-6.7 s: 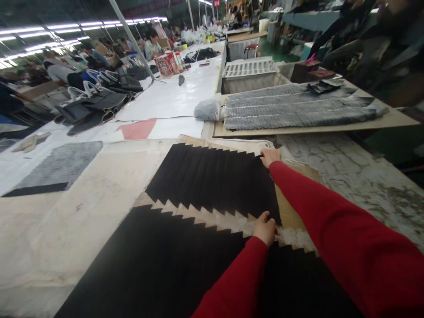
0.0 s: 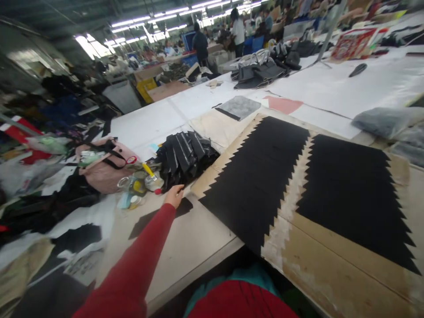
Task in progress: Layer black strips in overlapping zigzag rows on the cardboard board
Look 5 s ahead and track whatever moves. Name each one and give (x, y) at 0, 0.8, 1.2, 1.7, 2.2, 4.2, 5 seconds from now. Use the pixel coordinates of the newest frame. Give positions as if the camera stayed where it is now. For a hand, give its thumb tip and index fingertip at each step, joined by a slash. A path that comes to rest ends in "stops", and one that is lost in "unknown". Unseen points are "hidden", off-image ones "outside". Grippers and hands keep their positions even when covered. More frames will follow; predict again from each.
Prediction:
blue-handled brush: hidden hidden hidden hidden hidden (194, 197) (200, 204)
overlapped black fabric strips: (154, 221) (161, 231) (156, 238) (168, 233) stops
left hand: (183, 191)/(184, 186) (166, 238)/(162, 226) (143, 254)/(144, 240) (129, 264)/(132, 251) (127, 265)/(133, 258) (142, 249)/(143, 237) (135, 262)/(131, 259)

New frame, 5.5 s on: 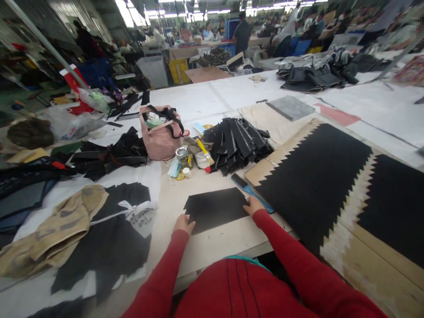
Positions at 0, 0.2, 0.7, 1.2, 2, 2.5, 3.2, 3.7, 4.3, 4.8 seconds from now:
overlapped black fabric strips: (217, 210) (216, 209) (267, 215) (408, 266) (405, 261) (407, 262) hidden hidden hidden hidden
black fabric strip: hidden hidden (204, 191) (204, 191) (204, 191) (204, 191) (207, 201) (215, 210) stops
left hand: (192, 222)/(188, 221) (193, 220)/(190, 221) (248, 204)/(241, 194) (370, 234)/(375, 235) (376, 232)/(374, 231) (376, 235)/(375, 231) (212, 206)/(211, 198) (209, 214)/(209, 203) (187, 217)/(183, 213) (188, 213)/(184, 211)
right hand: (245, 207)/(247, 202) (245, 206)/(245, 192) (320, 232)/(311, 226) outside outside outside (263, 230)/(257, 220) (239, 215)/(235, 206) (239, 208)/(242, 203) (241, 205)/(244, 202)

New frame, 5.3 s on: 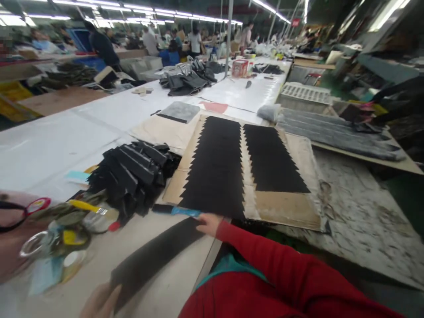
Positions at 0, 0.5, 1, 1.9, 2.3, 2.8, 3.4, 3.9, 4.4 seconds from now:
black fabric strip: (156, 255) (281, 206) (287, 198) (286, 202) hidden hidden hidden hidden hidden
left hand: (120, 287)/(114, 284) (253, 204)/(255, 205) (265, 195)/(265, 193) (242, 197)/(242, 195) (164, 262)/(163, 255) outside outside outside outside
right hand: (197, 230)/(197, 226) (307, 206)/(305, 205) (312, 195)/(311, 194) (321, 196)/(323, 192) (270, 194)/(267, 188) (196, 273)/(198, 268) (194, 276)/(198, 265) (194, 274)/(199, 264) (197, 271)/(199, 263)

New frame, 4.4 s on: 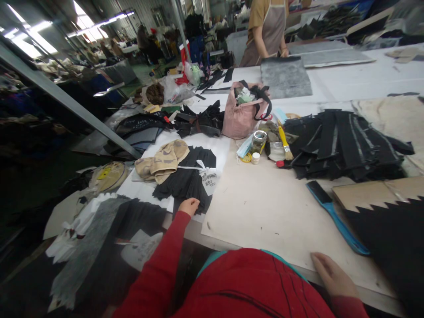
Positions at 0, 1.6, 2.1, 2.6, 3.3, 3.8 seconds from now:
bunch of black fabric strips: hidden (186, 205) (185, 206) (229, 206) (277, 207) (270, 195)
left hand: (198, 202)/(198, 205) (214, 199)/(207, 196) (187, 203)/(185, 201) unknown
right hand: (313, 261)/(312, 258) (313, 261)/(312, 257) (313, 259)/(311, 255) (320, 255)/(315, 252) stops

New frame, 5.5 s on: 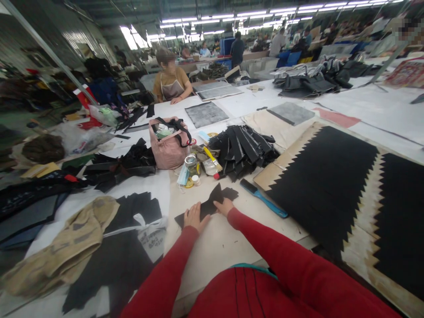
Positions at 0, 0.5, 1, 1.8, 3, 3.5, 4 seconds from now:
blue-handled brush: (263, 198) (263, 198) (263, 198) (263, 198) (212, 241) (271, 244) (239, 235)
bunch of black fabric strips: (209, 206) (208, 205) (209, 204) (220, 234) stops
left hand: (207, 214)/(199, 202) (204, 212)/(200, 203) (203, 212)/(198, 201) (199, 242)/(196, 242) (188, 256)/(191, 247) (189, 257)/(192, 249) (184, 247)/(186, 240)

